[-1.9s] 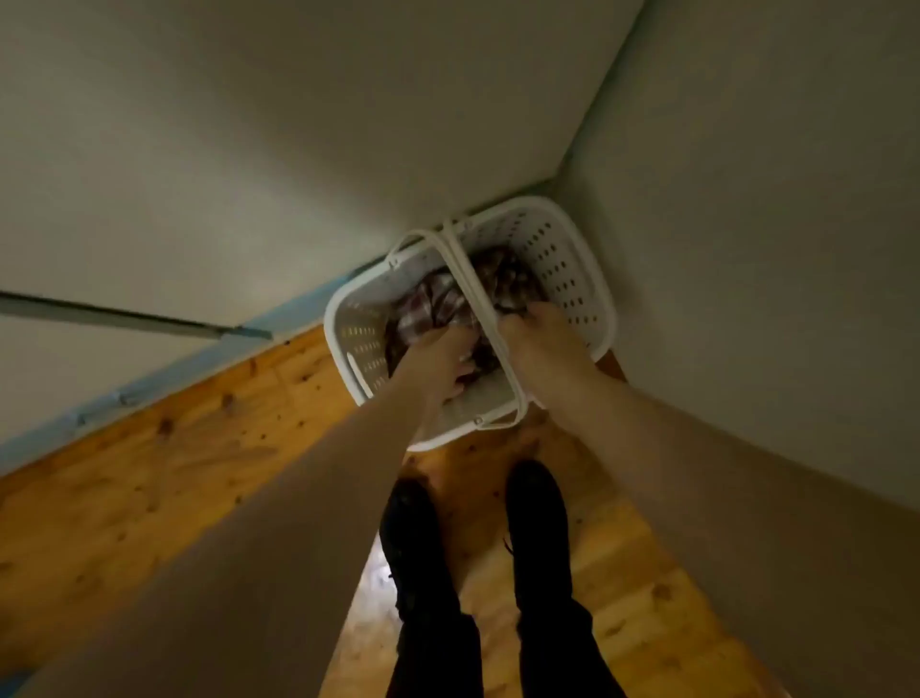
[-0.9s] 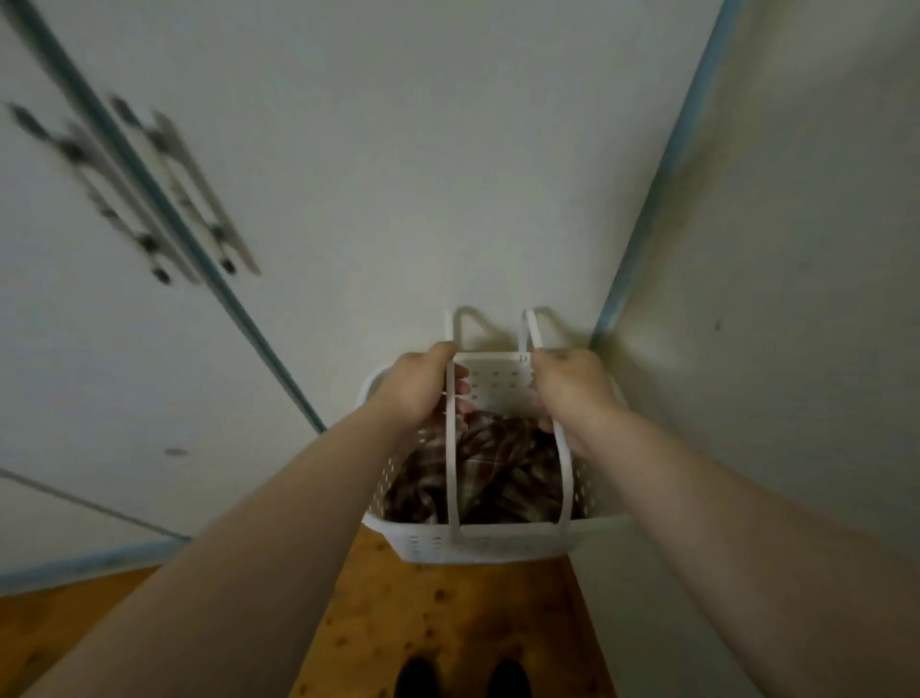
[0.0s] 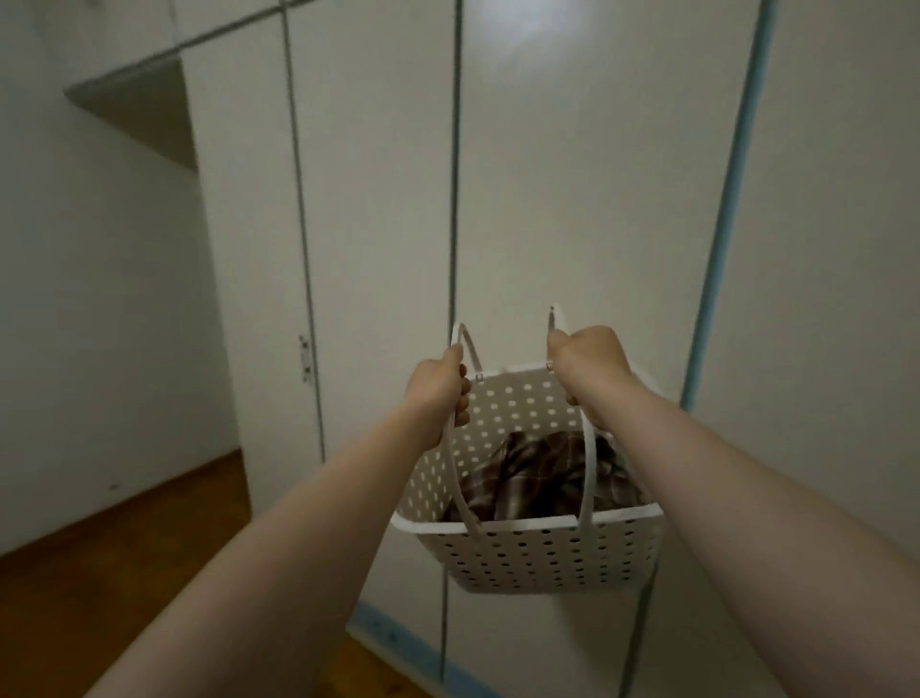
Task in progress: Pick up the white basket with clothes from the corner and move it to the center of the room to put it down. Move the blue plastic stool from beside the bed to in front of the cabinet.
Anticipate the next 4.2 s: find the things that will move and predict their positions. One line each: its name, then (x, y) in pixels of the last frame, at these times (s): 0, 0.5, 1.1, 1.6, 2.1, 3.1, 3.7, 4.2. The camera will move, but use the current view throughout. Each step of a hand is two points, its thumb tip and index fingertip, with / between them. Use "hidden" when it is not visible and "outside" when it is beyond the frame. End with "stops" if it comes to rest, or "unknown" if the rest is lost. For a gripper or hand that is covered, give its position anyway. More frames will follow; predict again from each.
white laundry basket with plaid clothes: (529, 482) (207, 482) (58, 514) outside (77, 461) outside outside outside
left hand: (458, 349)/(460, 373) (81, 347)/(102, 381) outside outside (19, 379)/(28, 401) (290, 635)/(287, 659) outside outside
right hand: (556, 337)/(559, 359) (249, 343)/(253, 363) (101, 388)/(107, 407) outside (131, 381)/(127, 392) (311, 650)/(299, 654) outside outside

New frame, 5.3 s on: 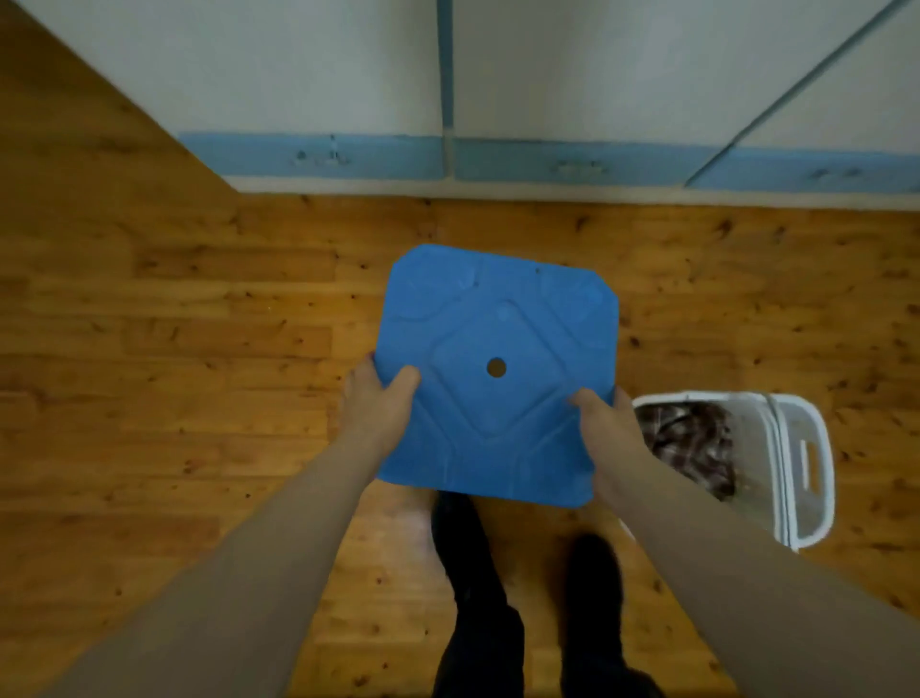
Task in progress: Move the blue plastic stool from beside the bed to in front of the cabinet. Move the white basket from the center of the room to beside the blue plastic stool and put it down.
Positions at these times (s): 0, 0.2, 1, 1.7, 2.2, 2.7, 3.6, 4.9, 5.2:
white laundry basket with plaid clothes: (722, 463) (722, 463) (722, 463) (722, 463) (722, 463) (768, 465) hidden hidden hidden
plain blue plastic stool: (496, 374) (486, 300) (481, 237) (471, 246) (471, 246) (471, 246) (471, 246) hidden hidden
left hand: (416, 368)/(402, 353) (394, 287)/(393, 274) (427, 196)/(388, 202) (552, 409)/(545, 388) (768, 479)/(743, 459) (862, 468)/(875, 466) unknown
right hand: (575, 389)/(585, 377) (569, 306)/(581, 289) (556, 198)/(565, 186) (646, 389)/(658, 367) (813, 490)/(803, 462) (894, 457)/(853, 451) unknown

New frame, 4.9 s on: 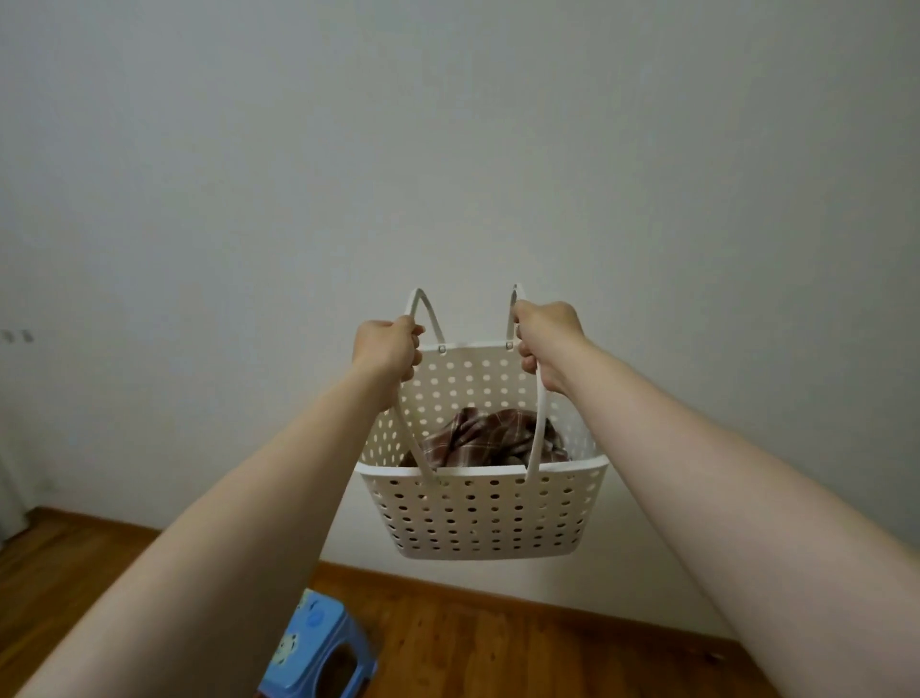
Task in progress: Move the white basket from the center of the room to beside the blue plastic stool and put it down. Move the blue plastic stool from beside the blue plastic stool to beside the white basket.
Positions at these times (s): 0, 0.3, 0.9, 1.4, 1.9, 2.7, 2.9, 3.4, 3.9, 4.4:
white laundry basket with plaid clothes: (482, 453) (469, 420) (454, 481) (463, 562) (482, 593) stops
small blue stool with cartoon bear print: (313, 651) (313, 651) (313, 651) (313, 651) (313, 651) (313, 651) (313, 651) (274, 614) (274, 609) (322, 549)
left hand: (404, 327)/(423, 337) (413, 326)/(425, 335) (435, 419)/(439, 431) (450, 521)/(453, 529) (474, 560)/(479, 565) (390, 539)/(389, 546) (334, 562)/(337, 570) (258, 638)/(243, 659) (258, 647)/(258, 656) (295, 560)/(299, 567)
right hand: (517, 319)/(512, 326) (481, 325)/(480, 333) (456, 426)/(457, 433) (464, 519)/(462, 526) (474, 556)/(475, 563) (405, 537)/(409, 531) (359, 550)/(359, 546) (303, 595)/(309, 590) (304, 593)/(313, 587) (341, 559)/(345, 555)

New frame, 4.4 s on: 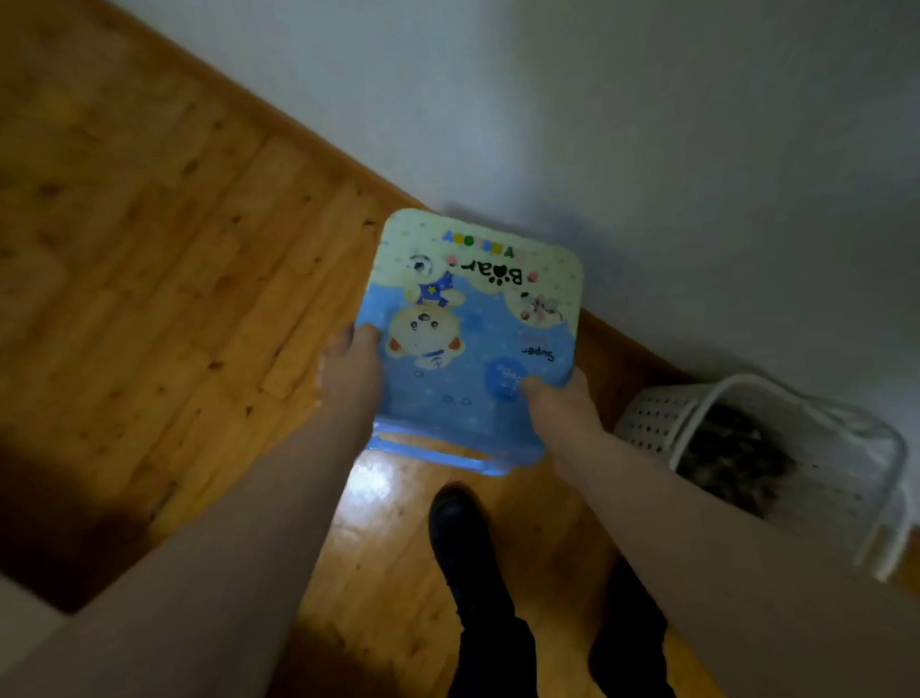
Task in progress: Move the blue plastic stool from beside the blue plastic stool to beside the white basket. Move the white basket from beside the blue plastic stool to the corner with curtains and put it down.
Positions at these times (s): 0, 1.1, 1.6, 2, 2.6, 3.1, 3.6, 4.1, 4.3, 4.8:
white laundry basket with plaid clothes: (762, 468) (762, 468) (762, 468) (770, 488) (835, 515) hidden hidden hidden hidden hidden
small blue stool with cartoon bear print: (467, 338) (490, 334) (490, 334) (490, 334) (490, 334) (490, 334) hidden hidden hidden hidden
left hand: (377, 332)/(386, 343) (544, 329)/(526, 283) (907, 489)/(860, 457) (906, 564)/(911, 558) outside unknown
right hand: (519, 382)/(527, 357) (615, 364)/(611, 336) outside (907, 547)/(869, 523) outside unknown

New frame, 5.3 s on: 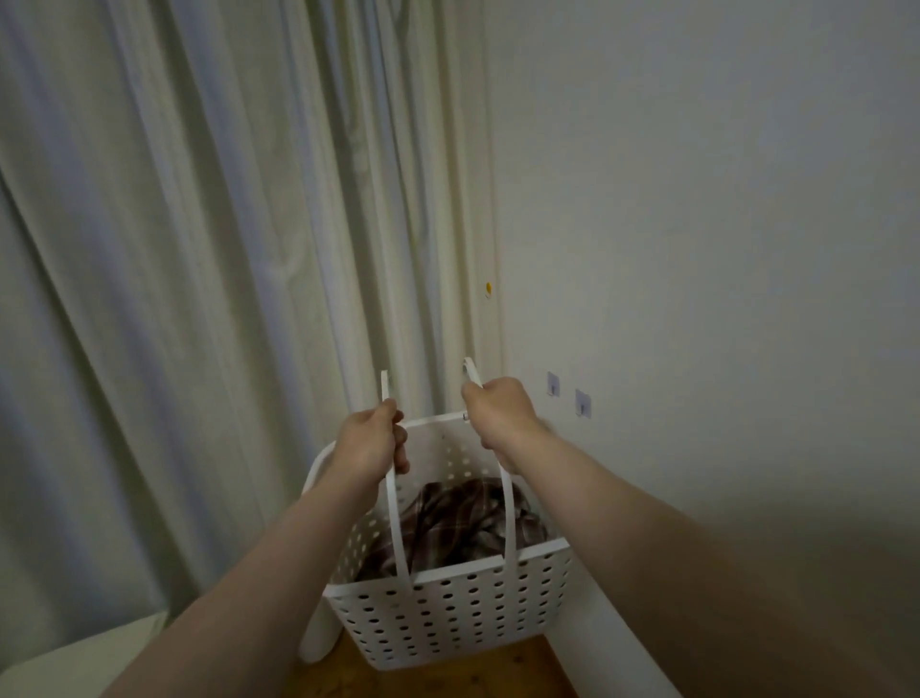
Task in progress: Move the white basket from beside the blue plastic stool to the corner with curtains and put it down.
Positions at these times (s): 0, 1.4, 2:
white laundry basket with plaid clothes: (443, 544) (442, 482) (457, 526)
left hand: (388, 403)/(404, 421) (429, 476)/(432, 481) (447, 524)/(449, 529)
right hand: (471, 388)/(477, 408) (455, 466)/(455, 471) (464, 516)/(463, 519)

